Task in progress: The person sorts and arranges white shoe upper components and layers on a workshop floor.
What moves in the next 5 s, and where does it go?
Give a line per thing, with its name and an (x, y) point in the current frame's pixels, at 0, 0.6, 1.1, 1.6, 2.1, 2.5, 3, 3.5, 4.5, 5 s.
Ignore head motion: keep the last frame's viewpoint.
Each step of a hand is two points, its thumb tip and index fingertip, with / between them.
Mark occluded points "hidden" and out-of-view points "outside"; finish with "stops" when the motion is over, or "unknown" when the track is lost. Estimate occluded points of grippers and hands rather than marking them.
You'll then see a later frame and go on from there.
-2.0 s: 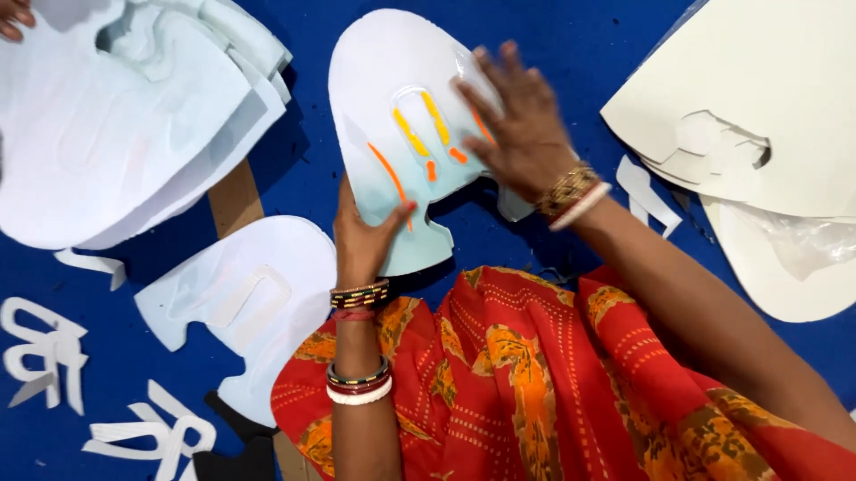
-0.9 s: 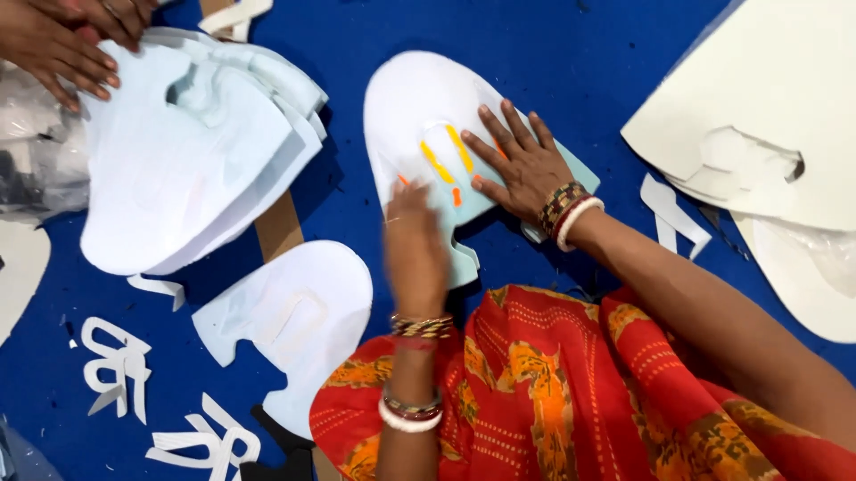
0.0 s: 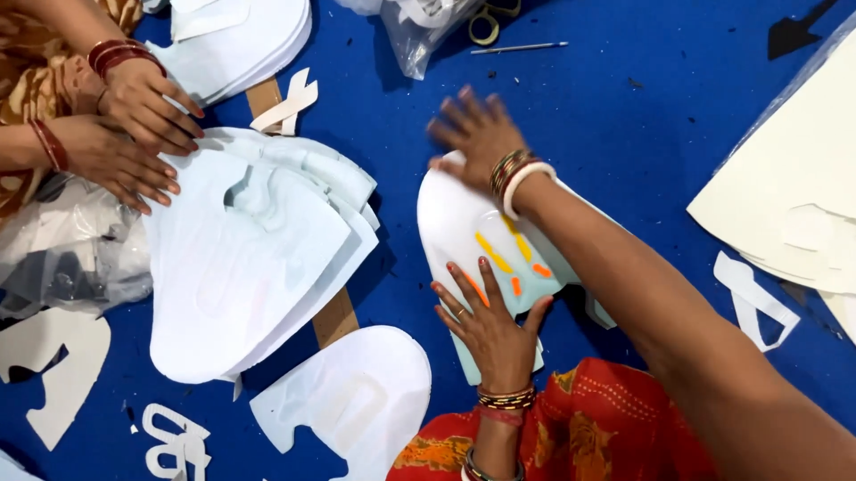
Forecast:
cream shoe lining piece: (796, 167) (796, 167) outside (833, 205) (531, 249) (538, 301) stops
white-teal striped shoe upper: hidden hidden hidden hidden hidden hidden (384, 376) (344, 435) hidden hidden
white-teal striped shoe upper: (350, 401) (350, 401) (350, 401) (350, 401) (356, 402) (355, 398) (341, 383) (325, 388) (422, 467) (445, 438)
left hand: (551, 296)/(478, 258) (537, 290)/(470, 251) (496, 281)/(441, 247) (438, 322)/(406, 303) (452, 354)/(424, 351) (439, 350)/(422, 348) (395, 361)/(389, 362) (346, 423)/(347, 421) unknown
right hand: (435, 174)/(428, 129) (486, 252)/(475, 206) outside outside (600, 209)/(605, 169) (506, 275)/(497, 258) (403, 332)/(402, 331) (358, 408)/(359, 407) (486, 431)/(485, 439) (513, 422)/(507, 426)

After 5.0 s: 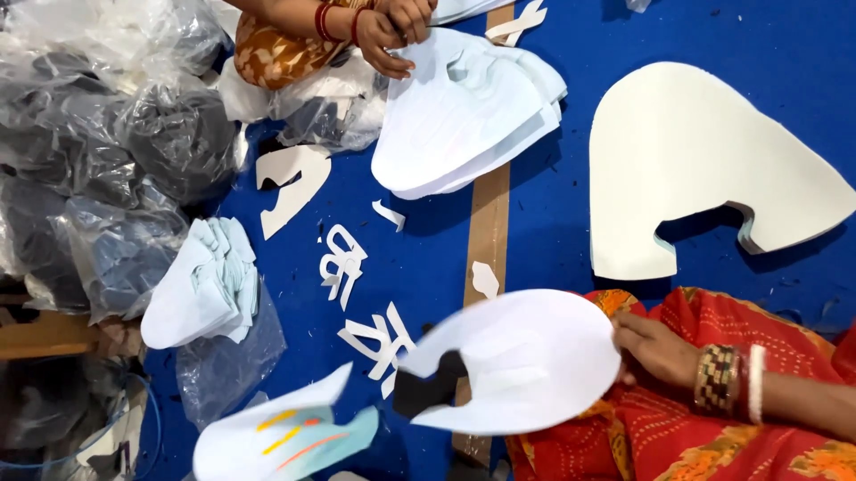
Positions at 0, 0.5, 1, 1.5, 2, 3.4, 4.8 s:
white-teal striped shoe upper: hidden hidden (608, 194) (790, 209) (706, 108) (656, 160) (654, 162)
white-teal striped shoe upper: (522, 361) (532, 358) (491, 344) stops
right hand: (609, 335)/(599, 343) (610, 377)/(588, 354) (657, 313)/(716, 160) outside outside/(838, 76) (715, 154)/(732, 118) (765, 177)/(779, 131)

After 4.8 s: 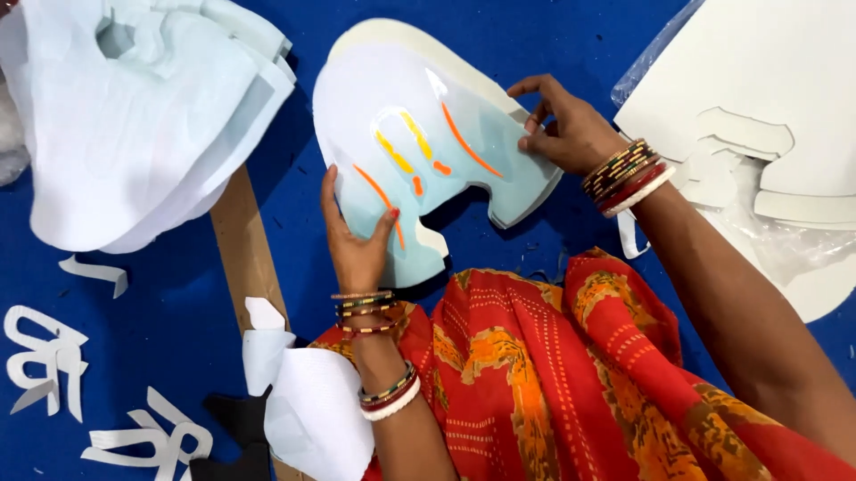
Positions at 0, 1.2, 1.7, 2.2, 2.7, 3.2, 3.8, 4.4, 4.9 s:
white-teal striped shoe upper: (415, 147) (420, 146) (449, 126) (543, 60) (471, 164) (395, 129) (407, 133) stops
left hand: (399, 212)/(333, 166) (395, 210)/(366, 180) (349, 177)/(366, 174) (428, 211)/(390, 188) (407, 245)/(358, 183) (358, 215)/(333, 183) (395, 207)/(339, 173) stops
right hand: (517, 146)/(517, 93) (497, 146)/(497, 101) unknown

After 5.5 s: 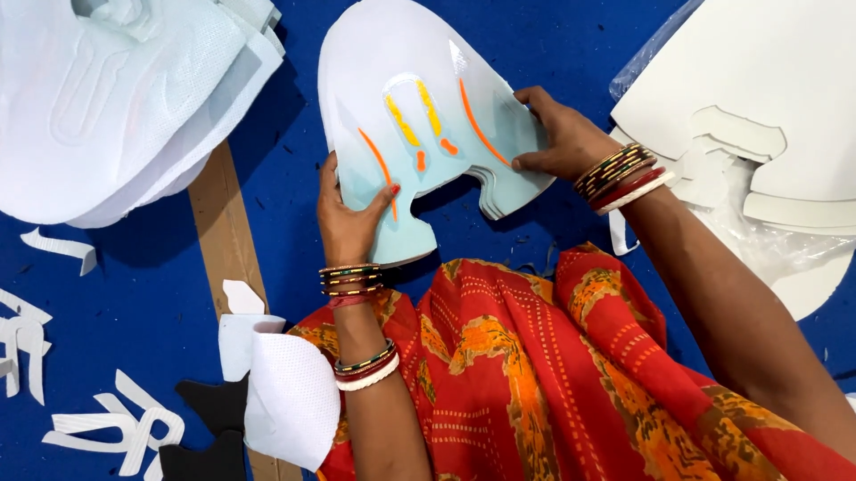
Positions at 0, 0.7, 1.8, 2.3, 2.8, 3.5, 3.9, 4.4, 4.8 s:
white-teal striped shoe upper: (417, 120) (421, 122) (427, 124) (433, 132) stops
cream shoe lining piece: (749, 67) (749, 67) (749, 67) (749, 67) (749, 67) (749, 67) (749, 67) (791, 65) outside
left hand: (397, 189)/(347, 151) (397, 190)/(344, 152) (402, 234)/(385, 213) (476, 145)/(438, 99) (468, 175)/(410, 132) (461, 191)/(378, 160) (446, 180)/(390, 142) (469, 182)/(411, 138) (544, 186)/(523, 113)
right hand: (510, 165)/(515, 97) (528, 170)/(581, 73) (460, 158)/(483, 87) (474, 162)/(476, 97) (411, 95)/(396, 40) (350, 107)/(348, 34) (561, 74)/(583, 40) (783, 135)/(844, 115) (672, 178)/(694, 108)

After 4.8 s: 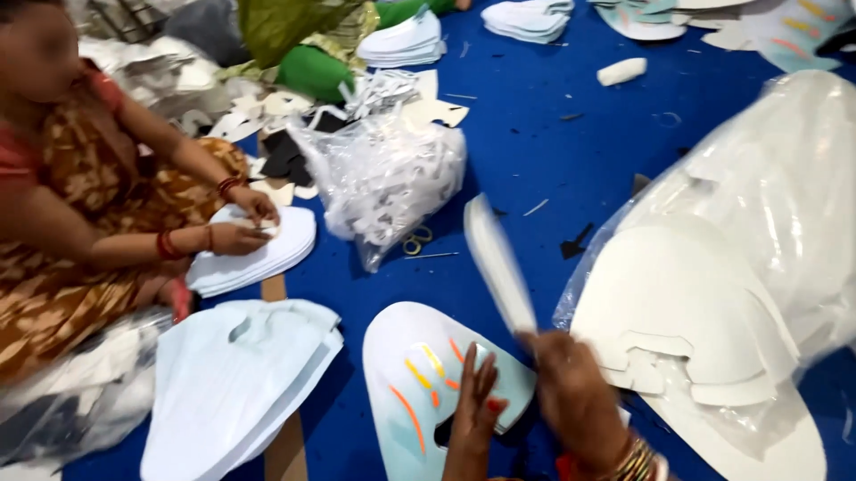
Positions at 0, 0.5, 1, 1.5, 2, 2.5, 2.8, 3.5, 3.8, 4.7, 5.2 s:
white-teal striped shoe upper: outside outside outside outside outside (456, 376) outside (445, 376) stops
cream shoe lining piece: (502, 267) (544, 367) (431, 387) (426, 365) (426, 365) (426, 365) (426, 365) hidden hidden hidden hidden
cream shoe lining piece: hidden (578, 338) (595, 321) stops
left hand: (486, 390)/(471, 349) (519, 398)/(527, 391) (387, 444)/(380, 436) (428, 444)/(404, 440) outside outside/(417, 445) outside/(396, 432) (419, 424)/(402, 407) (432, 422)/(399, 403) stops
right hand: (549, 368)/(532, 330) (610, 398)/(606, 338) (621, 334)/(629, 311) outside (428, 479)/(425, 429) (505, 365)/(482, 315) (464, 372)/(433, 382) (498, 360)/(498, 334) (486, 357)/(486, 334) (484, 358)/(482, 338) (482, 359)/(481, 339)

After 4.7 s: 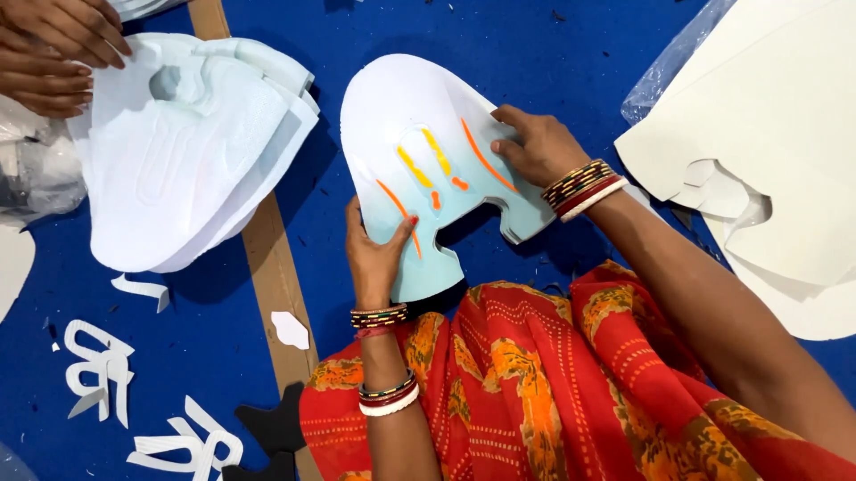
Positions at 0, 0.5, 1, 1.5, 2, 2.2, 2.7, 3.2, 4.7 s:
white-teal striped shoe upper: (431, 163) (429, 160) (426, 163) (428, 162) (432, 164) (439, 158) (443, 155) (451, 173) (451, 173)
left hand: (416, 218)/(372, 192) (415, 217)/(371, 193) (416, 217)/(369, 195) (416, 218)/(369, 195) (421, 228)/(345, 183) (426, 256)/(378, 204) (421, 256)/(409, 245) (401, 246)/(380, 242) (466, 226)/(389, 192)
right hand: (493, 144)/(495, 113) (490, 144)/(492, 115) (490, 149)/(492, 99) (491, 149)/(476, 102) (503, 153)/(521, 95) (447, 178)/(442, 126) (448, 178)/(445, 127) (447, 178)/(442, 128) (389, 177)/(381, 123)

